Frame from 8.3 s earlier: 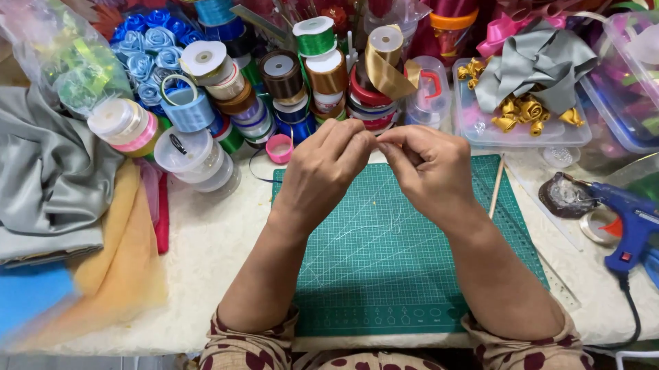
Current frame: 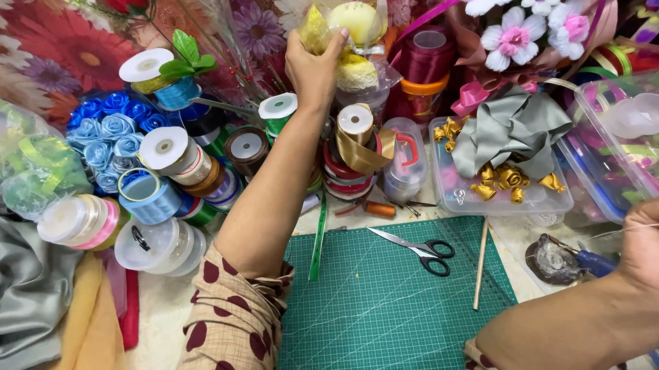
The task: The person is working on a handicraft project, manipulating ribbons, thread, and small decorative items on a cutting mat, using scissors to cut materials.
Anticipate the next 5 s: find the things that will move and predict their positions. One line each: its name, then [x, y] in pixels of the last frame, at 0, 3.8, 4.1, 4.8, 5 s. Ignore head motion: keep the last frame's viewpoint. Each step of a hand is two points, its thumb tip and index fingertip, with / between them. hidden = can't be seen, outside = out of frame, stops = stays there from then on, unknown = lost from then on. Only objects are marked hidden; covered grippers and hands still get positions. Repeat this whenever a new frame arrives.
white thread with needle: hidden hidden [422, 312] [435, 277] [434, 275]
yellow lace in clear plastic wrap: [345, 46] hidden hidden [351, 69] [351, 69]
left hand: [344, 31]/[320, 38] outside outside outside outside

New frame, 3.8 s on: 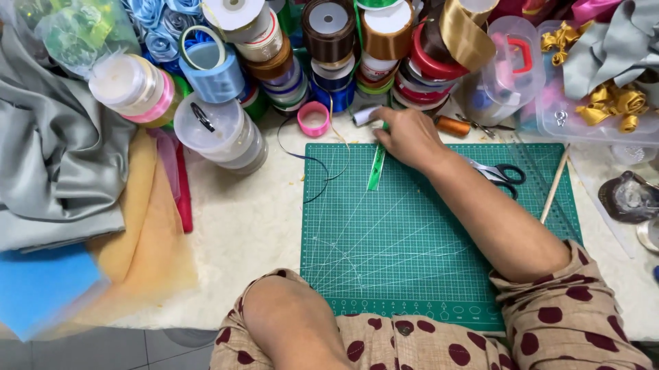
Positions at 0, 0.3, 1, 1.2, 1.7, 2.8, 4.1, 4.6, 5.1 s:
white thread with needle: hidden [476, 241] [496, 208] [498, 206] [497, 208] [498, 211] [419, 329] [457, 325] [428, 322]
green ribbon spool with white top: [379, 3] [379, 3] [379, 3] [379, 3] outside outside hidden hidden hidden
left hand: [296, 369]/[320, 367] [312, 350]/[335, 346] outside [519, 358]/[564, 347] outside outside/[401, 8] [343, 304]/[343, 298] [218, 235]/[225, 235] [305, 232]/[298, 243]
right hand: [376, 134]/[370, 123] [394, 167]/[389, 151] [403, 180]/[394, 168] [401, 178]/[395, 170] [400, 179]/[396, 170] [401, 177]/[396, 169] [515, 356]/[500, 357] unknown

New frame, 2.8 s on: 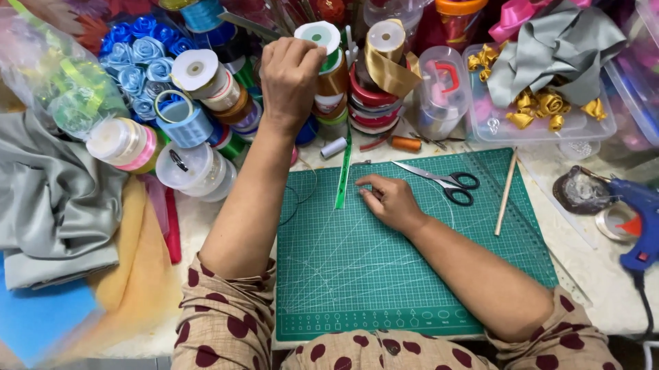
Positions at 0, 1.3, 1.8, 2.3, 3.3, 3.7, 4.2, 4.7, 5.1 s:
white thread with needle: [451, 214] [368, 326] [414, 325] [399, 328] [411, 323] [444, 328] [428, 328] stops
black-handled scissors: [443, 182] [443, 182] [443, 182] [443, 182] [443, 182] [443, 182] [443, 182] [441, 190] [418, 186]
orange thread spool: [406, 144] [406, 144] [406, 144] [406, 144] [406, 144] [395, 151] [383, 160] [369, 159] [369, 159]
green ribbon spool with white top: [319, 44] hidden hidden hidden [317, 66] stops
left hand: [322, 45]/[318, 54] [291, 306]/[295, 301] [184, 253]/[193, 254] [262, 246]/[259, 257] [387, 230]/[383, 185] [413, 150]/[418, 131] [383, 155]/[375, 155] [407, 190]/[422, 173] [450, 241]/[447, 197]
right hand: [361, 192]/[356, 185] [467, 349]/[452, 351] unknown

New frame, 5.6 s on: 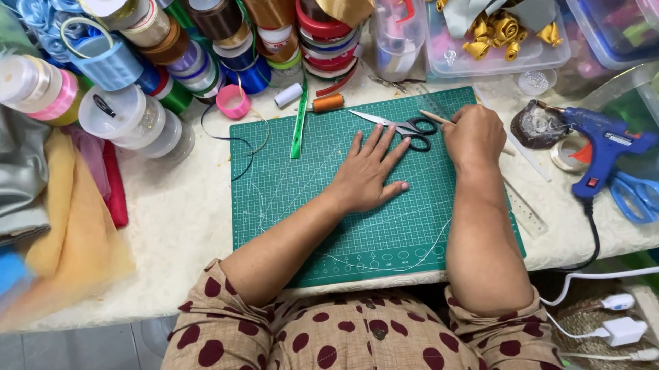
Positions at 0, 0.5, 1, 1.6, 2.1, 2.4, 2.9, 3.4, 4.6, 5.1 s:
white thread with needle: [381, 268] [374, 264] [374, 265] [381, 265] [362, 256] [349, 253] stops
left hand: [409, 184]/[409, 139] [404, 179]/[408, 145] [369, 139]/[381, 129] [364, 134]/[366, 132] [352, 127]/[348, 115] [270, 33]/outside outside outside [184, 37]/[167, 28] [122, 21]/[101, 1]
right hand: [446, 125]/[455, 123] [435, 109]/[437, 107] [367, 123]/[352, 119] [378, 117]/[373, 111] [410, 102]/[404, 96] [402, 107]/[398, 102] [389, 120]/[383, 117] [386, 123]/[379, 120] [386, 121]/[380, 117] [394, 115]/[390, 111]

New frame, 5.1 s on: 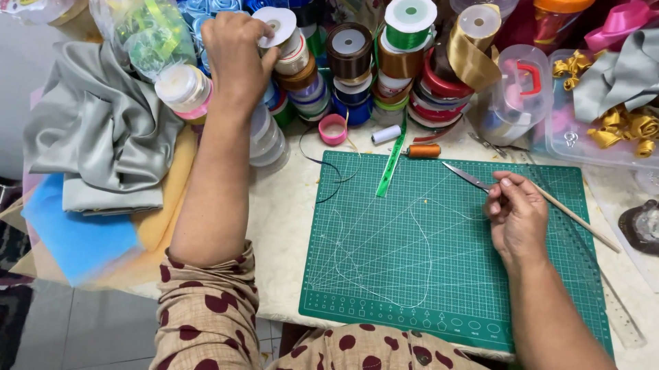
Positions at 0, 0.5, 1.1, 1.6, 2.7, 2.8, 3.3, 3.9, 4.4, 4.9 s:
white thread with needle: [417, 305] [421, 304] [417, 305] [419, 304] [415, 306] [417, 307] [424, 301] [423, 236] [423, 310] [422, 309]
left hand: [275, 50]/[267, 33] [285, 46]/[278, 47] [332, 143]/[331, 130] [332, 144]/[327, 142] [337, 167]/[336, 164] [335, 170]/[335, 166] [379, 220]/[380, 205] [437, 247]/[437, 238] [387, 231]/[391, 234] [369, 221]/[371, 222]
right hand: [500, 180]/[497, 176] [502, 181]/[499, 175] [497, 182]/[494, 176] [496, 182]/[494, 176] [495, 182]/[491, 178] [492, 183]/[487, 178] [453, 193]/[452, 186] [444, 252]/[437, 245] outside/[475, 368] [507, 345]/[507, 333]

